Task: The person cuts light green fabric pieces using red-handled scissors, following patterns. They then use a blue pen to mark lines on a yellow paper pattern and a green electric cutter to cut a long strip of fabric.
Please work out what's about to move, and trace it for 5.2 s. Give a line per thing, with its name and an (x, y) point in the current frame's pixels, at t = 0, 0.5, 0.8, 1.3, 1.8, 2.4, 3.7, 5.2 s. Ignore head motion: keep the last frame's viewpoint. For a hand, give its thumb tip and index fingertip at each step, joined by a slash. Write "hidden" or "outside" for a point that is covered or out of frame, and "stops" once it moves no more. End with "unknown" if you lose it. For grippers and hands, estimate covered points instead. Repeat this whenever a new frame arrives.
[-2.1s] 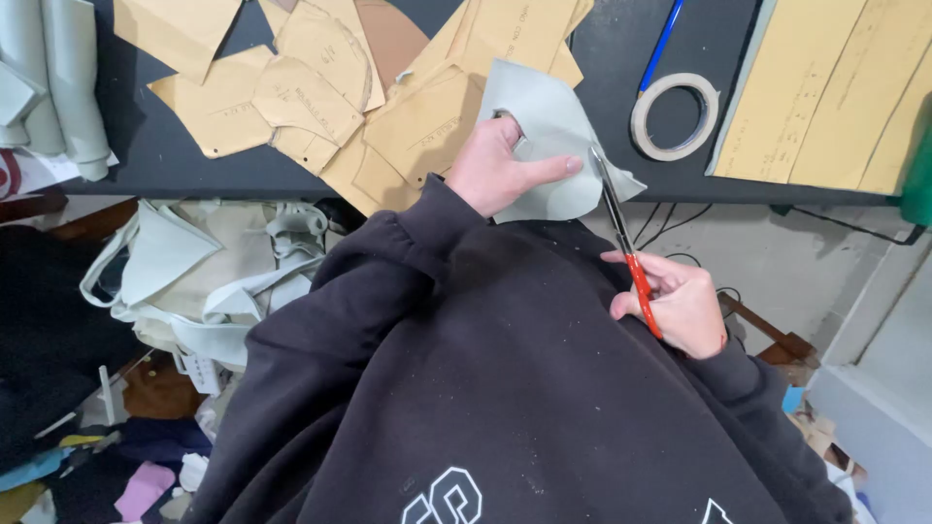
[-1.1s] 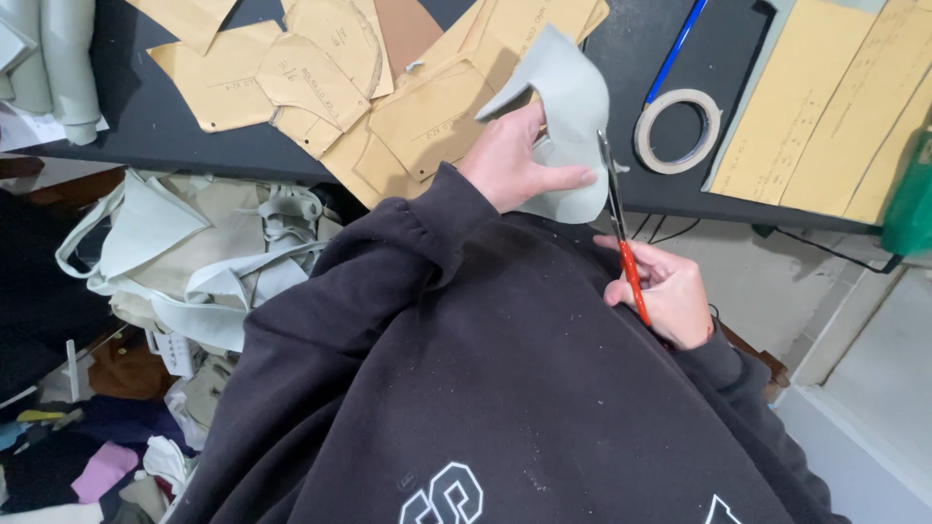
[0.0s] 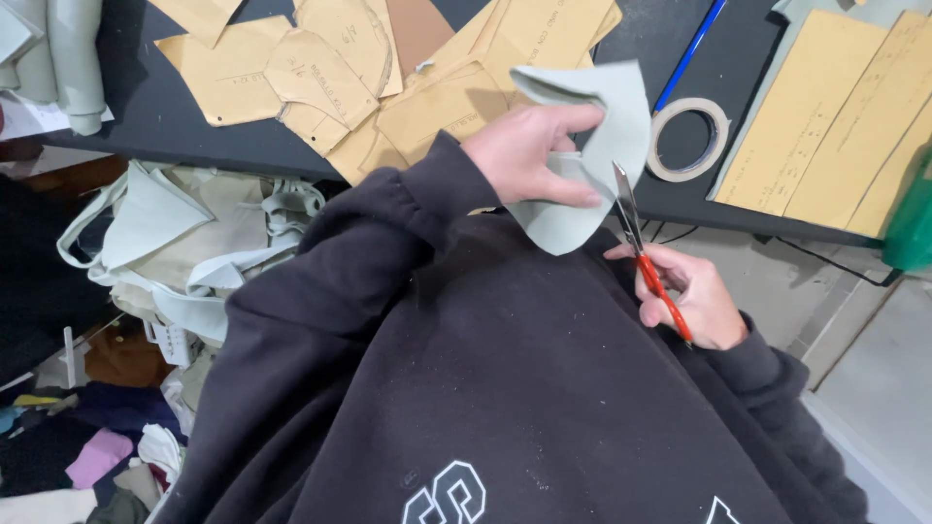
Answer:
red-handled scissors: (644, 259) (634, 250) (631, 250) (632, 249) (627, 237) (629, 220) (622, 233) (624, 158)
light green fabric piece with rounded edge: (597, 160) (585, 175) (586, 177) (566, 180) (565, 133) (569, 132) (573, 137) (592, 160)
left hand: (593, 202)/(602, 137) (584, 213)/(607, 125) (583, 214)/(604, 126) (552, 193)/(558, 144) (577, 162)/(573, 124) (583, 159)/(584, 133) (587, 148)/(580, 115) (601, 114)/(598, 99)
right hand: (637, 320)/(616, 256) (622, 317)/(616, 253) (617, 315)/(617, 260) (607, 304)/(612, 260) (595, 286)/(599, 237) (588, 272)/(602, 226) (588, 288)/(595, 242) (581, 240)/(597, 191)

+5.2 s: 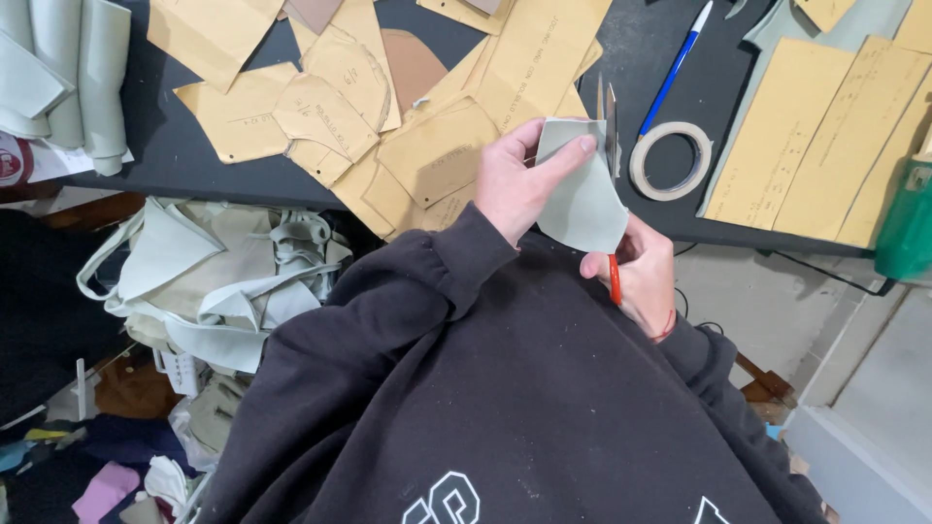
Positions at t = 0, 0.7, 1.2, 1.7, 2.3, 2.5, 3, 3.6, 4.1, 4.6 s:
red-handled scissors: (612, 182) (586, 197) (532, 221) (650, 173) (588, 125) (581, 123) (565, 145) (550, 129) stops
blue pen with white end: (674, 71) (674, 71) (674, 71) (674, 71) (674, 71) (674, 71) (674, 71) (674, 71) (669, 19) (674, 26)
light green fabric piece with rounded edge: (581, 185) (514, 178) (256, 180) (206, 190) stops
light green fabric offcut with thin tail: hidden hidden (550, 173) (550, 173) (542, 223) (388, 283) (312, 359) hidden hidden hidden
left hand: (586, 142)/(584, 129) (503, 144)/(504, 129) (215, 170)/(205, 161) (482, 164)/(471, 135) (540, 226)/(531, 202) (413, 280)/(394, 264) (326, 358)/(310, 350) (266, 290)/(253, 288) (258, 207)/(212, 216) (234, 298)/(237, 281)
right hand: (574, 259)/(588, 212) (592, 237)/(587, 200) (573, 231)/(571, 198) (660, 190)/(668, 168) (608, 149)/(619, 130) (611, 138)/(635, 111) (596, 141)/(631, 125) (625, 95)/(651, 84) (661, 46)/(699, 28) (666, 37)/(679, 32)

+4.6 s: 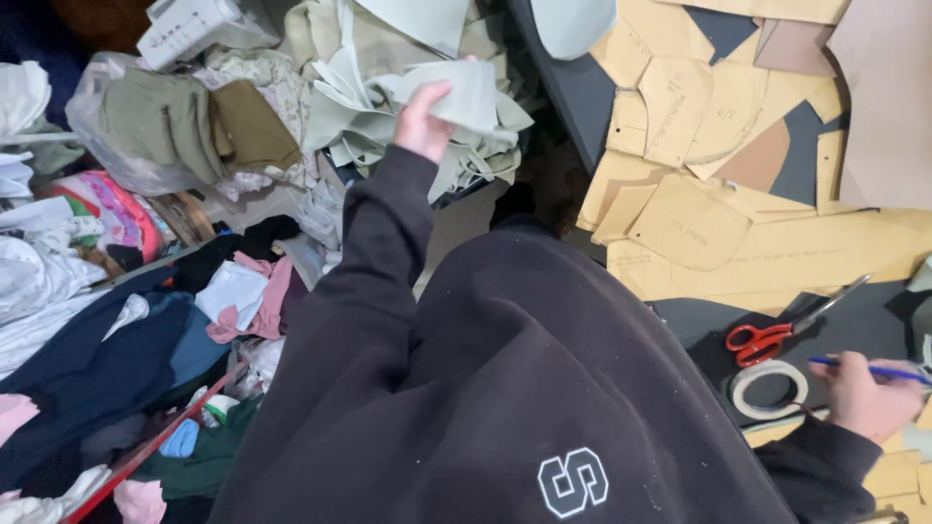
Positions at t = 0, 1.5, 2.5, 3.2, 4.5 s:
blue pen with white end: (881, 371) (841, 338) (865, 396) (763, 298) (745, 275)
folded triangular light green fabric scrap: (459, 95) (651, 173) (855, 310) (715, 268) hidden
left hand: (446, 84)/(455, 73) (656, 164)/(672, 146) (723, 274)/(712, 244) (695, 247)/(678, 235) (391, 131)/(390, 119)
right hand: (849, 358)/(857, 366) (813, 299)/(782, 295) (812, 345)/(870, 351) (715, 296)/(746, 280) (710, 276)/(718, 260)

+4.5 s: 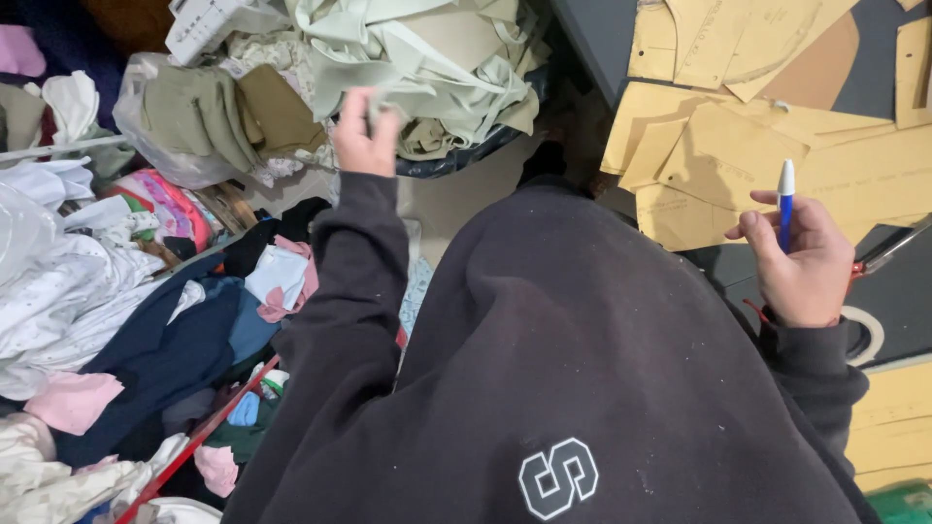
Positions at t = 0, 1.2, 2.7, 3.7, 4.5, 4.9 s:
blue pen with white end: (786, 211) (783, 212) (814, 242) (846, 317) (902, 296) (840, 255)
wedge-shaped light green fabric piece: hidden hidden outside (772, 233) (784, 191) (784, 191)
small curved yellow paper pattern: (689, 27) (689, 27) (689, 27) (689, 27) (744, 166) (777, 209)
left hand: (388, 111)/(386, 99) (443, 86)/(450, 76) outside (717, 173)/(723, 163) (808, 141)/(807, 129) (761, 154)/(794, 119)
right hand: (750, 219)/(759, 200) (748, 218)/(756, 197) (775, 220)/(769, 216) (787, 290)/(793, 287) (840, 273)/(866, 252) (788, 238)/(807, 232)

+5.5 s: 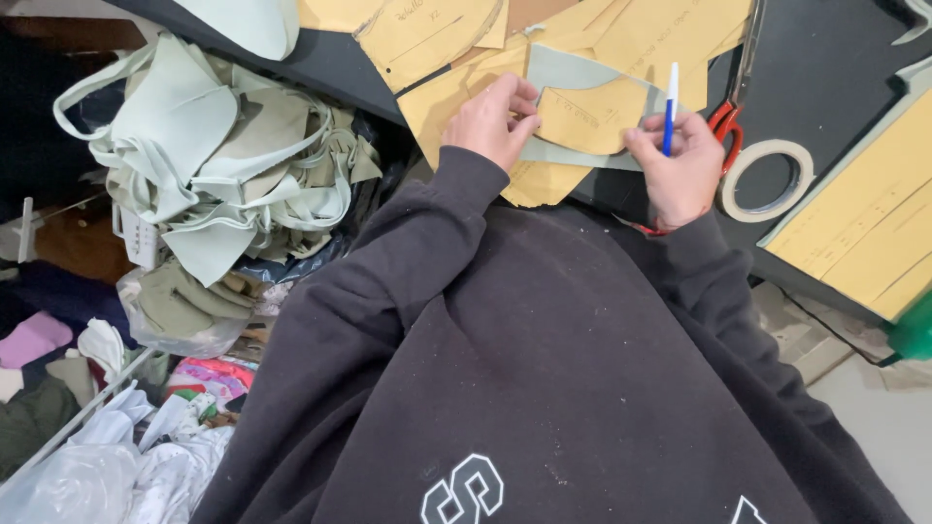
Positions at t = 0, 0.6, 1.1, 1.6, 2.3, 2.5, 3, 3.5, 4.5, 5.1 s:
blue pen with white end: (670, 119) (680, 114) (675, 136) (675, 116) (674, 114) (671, 119) (701, 53) (715, 85) (677, 105) (677, 100)
wedge-shaped light green fabric piece: (590, 105) (590, 105) (590, 105) (590, 105) (590, 105) (590, 105) (590, 105) (559, 102) (566, 94) (566, 94)
left hand: (536, 118)/(527, 99) (532, 123)/(524, 107) (551, 105)/(543, 103) (548, 93)/(541, 83) (563, 118)/(578, 97) (588, 156)/(611, 120) (591, 165)/(608, 121) (553, 148)/(571, 121) (535, 111)/(539, 102) (536, 112)/(541, 101)
right hand: (633, 133)/(651, 124) (645, 132)/(658, 116) (645, 133)/(644, 121) (631, 131)/(656, 114) (631, 127)/(652, 113) (630, 130)/(651, 116) (682, 51)/(657, 60) (688, 106)/(682, 99) (637, 122)/(646, 112) (636, 117)/(644, 114)

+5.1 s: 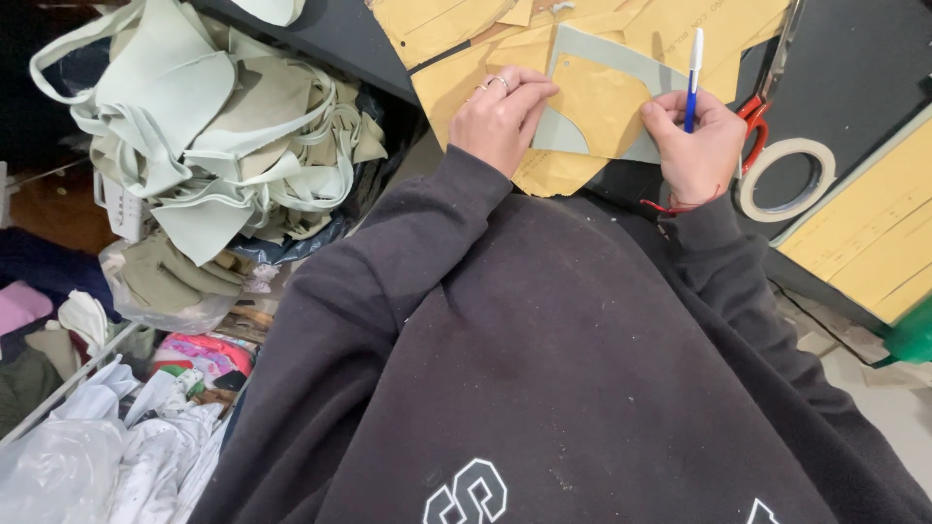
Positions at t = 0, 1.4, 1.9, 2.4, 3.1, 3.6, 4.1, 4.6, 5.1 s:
blue pen with white end: (692, 92) (685, 87) (704, 74) (610, 32) (667, 69) (692, 136) (682, 210) (871, 53) (871, 53)
wedge-shaped light green fabric piece: (612, 96) (612, 96) (612, 96) (612, 96) (612, 96) (612, 96) (612, 96) (612, 96) (637, 153)
small curved yellow paper pattern: (601, 102) (601, 99) (593, 90) (593, 90) (593, 90) (593, 90) (593, 90) (589, 55) outside
left hand: (543, 101)/(549, 90) (577, 121)/(600, 112) (600, 136)/(619, 114) (602, 148)/(624, 114) (609, 145)/(633, 106) (604, 146)/(638, 112) (605, 144)/(638, 107) (564, 61)/(555, 26) (545, 128)/(526, 96)
right hand: (647, 108)/(656, 105) (649, 108)/(658, 108) (661, 95)/(664, 94) (593, 39)/(586, 42) (631, 68)/(632, 55) (663, 124)/(670, 108) (650, 199)/(659, 191) (745, 122)/(782, 107) (707, 154)/(762, 124)

